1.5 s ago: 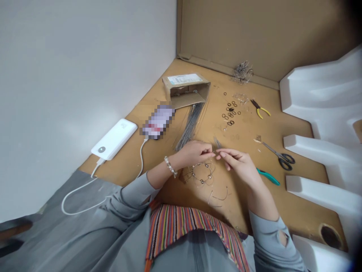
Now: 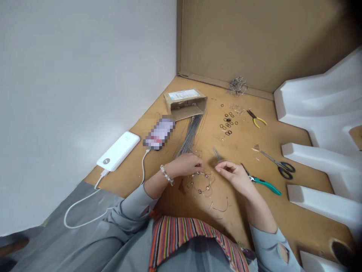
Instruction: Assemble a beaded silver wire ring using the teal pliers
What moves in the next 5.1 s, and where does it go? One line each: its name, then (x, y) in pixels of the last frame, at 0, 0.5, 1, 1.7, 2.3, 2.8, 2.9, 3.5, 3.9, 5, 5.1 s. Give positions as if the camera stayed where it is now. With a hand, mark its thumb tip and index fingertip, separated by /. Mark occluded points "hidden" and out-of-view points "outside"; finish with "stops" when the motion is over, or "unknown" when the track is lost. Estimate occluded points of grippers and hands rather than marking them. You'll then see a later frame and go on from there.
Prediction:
beaded silver wire ring: (201, 183) (208, 180) (216, 166) (213, 164) (211, 161) (214, 159) (214, 159) (215, 158) (212, 155) (211, 171) (211, 170)
left hand: (202, 168)/(201, 171) (212, 163)/(212, 167) (213, 153)/(212, 155) (210, 148)/(212, 156) (206, 142)/(213, 155) (211, 151)/(211, 150) (210, 150)/(211, 150) (208, 147)/(209, 148) (205, 144)/(206, 144) (216, 160)/(212, 164) (216, 158)/(211, 164)
right hand: (216, 168)/(217, 169) (212, 171)/(211, 173) (224, 162)/(222, 162) (222, 164)/(220, 164) (222, 164)/(220, 164) (230, 160)/(228, 160) (231, 159)/(229, 159) (234, 159)/(232, 159) (226, 161)/(224, 162) (221, 166)/(219, 166) (224, 163)/(223, 164)

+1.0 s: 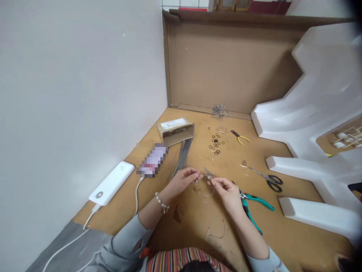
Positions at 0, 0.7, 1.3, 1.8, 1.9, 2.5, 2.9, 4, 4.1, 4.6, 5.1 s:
beaded silver wire ring: (205, 186) (202, 184) (200, 182) (202, 179) (203, 179) (204, 178) (201, 175) (202, 192) (201, 190) stops
left hand: (200, 174)/(201, 175) (197, 170)/(202, 177) (193, 164)/(202, 175) (198, 172)/(200, 171) (198, 171)/(199, 170) (196, 169)/(198, 169) (193, 166)/(195, 166) (205, 180)/(202, 185) (204, 178)/(201, 184) stops
right hand: (211, 181)/(211, 181) (209, 184)/(208, 184) (209, 183)/(209, 184) (217, 179)/(215, 179) (217, 177)/(216, 178) (220, 177)/(219, 177) (214, 180)/(213, 181) (209, 185)/(208, 186) (212, 182)/(211, 183) (213, 184)/(211, 183) (209, 187)/(205, 187)

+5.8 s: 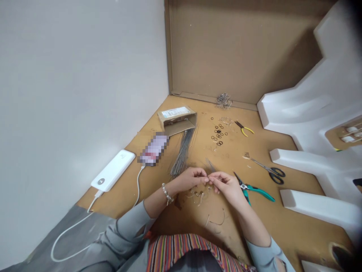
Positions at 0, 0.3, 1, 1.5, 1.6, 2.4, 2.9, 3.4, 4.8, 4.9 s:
beaded silver wire ring: (200, 188) (200, 181) (201, 181) (201, 181) (201, 181) (202, 180) (200, 181) (200, 182) (202, 180) (203, 179)
left hand: (210, 180)/(207, 182) (204, 168)/(201, 174) (202, 164)/(203, 171) (206, 168)/(204, 175) (206, 169)/(204, 175) (208, 170)/(204, 169) (205, 170)/(202, 173) (204, 169)/(203, 173) (199, 159)/(203, 162) (201, 163)/(203, 162)
right hand: (210, 177)/(209, 178) (213, 175)/(212, 168) (210, 176)/(209, 173) (209, 176)/(210, 177) (209, 177)/(209, 177) (209, 175)/(207, 181) (207, 176)/(207, 181) (207, 177)/(207, 181) (212, 175)/(210, 176) (213, 174)/(211, 175)

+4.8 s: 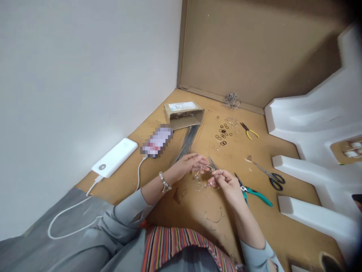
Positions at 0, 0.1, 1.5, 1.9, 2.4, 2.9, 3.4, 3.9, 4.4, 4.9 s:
beaded silver wire ring: (204, 178) (206, 177) (198, 182) (199, 181) (199, 179) (195, 181) (198, 183) (200, 186) stops
left hand: (204, 156)/(206, 160) (206, 161)/(207, 160) (206, 168)/(205, 171) (205, 166)/(205, 169) (203, 161)/(203, 166) (204, 162)/(202, 169) (206, 165)/(207, 171) (207, 171)/(206, 178) (205, 173)/(205, 178) (204, 176)/(203, 180)
right hand: (215, 173)/(212, 175) (216, 173)/(213, 174) (209, 178)/(208, 179) (220, 180)/(220, 173) (242, 201)/(246, 185) (244, 203)/(248, 187) (231, 194)/(229, 189) (208, 180)/(205, 181) (207, 181)/(207, 178) (205, 183)/(204, 182)

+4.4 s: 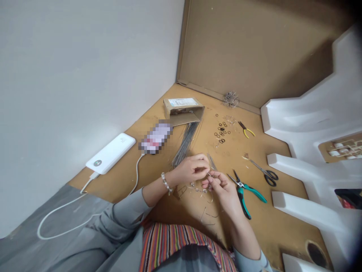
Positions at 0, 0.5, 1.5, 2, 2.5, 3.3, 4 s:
right hand: (209, 177)/(208, 175) (208, 179)/(206, 179) (207, 181)/(206, 183) (209, 180)/(207, 182) (211, 178)/(208, 177) (235, 189)/(236, 178) (249, 199)/(248, 185)

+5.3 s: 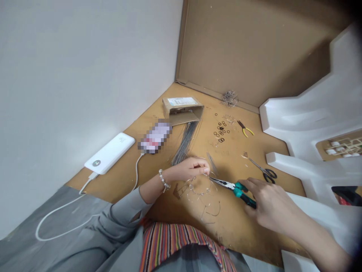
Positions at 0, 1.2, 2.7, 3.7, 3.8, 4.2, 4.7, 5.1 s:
teal-handled needle-nose pliers: (242, 191) (242, 192) (247, 187) (233, 170) (232, 171) (228, 174) (235, 172) (243, 176)
beaded silver wire ring: (200, 184) (200, 184) (201, 183) (207, 177) (205, 176) (206, 183) (210, 182) (207, 182)
left hand: (209, 170)/(207, 176) (209, 171)/(207, 178) (210, 169)/(207, 172) (211, 166)/(208, 167) (210, 165)/(207, 167) (210, 168)/(207, 174) stops
right hand: (250, 200)/(241, 188) (252, 203)/(243, 196) (254, 196)/(247, 183) (219, 167)/(223, 167) (219, 168)/(222, 168) (217, 171)/(219, 170) (221, 168)/(225, 168) (230, 173)/(231, 169)

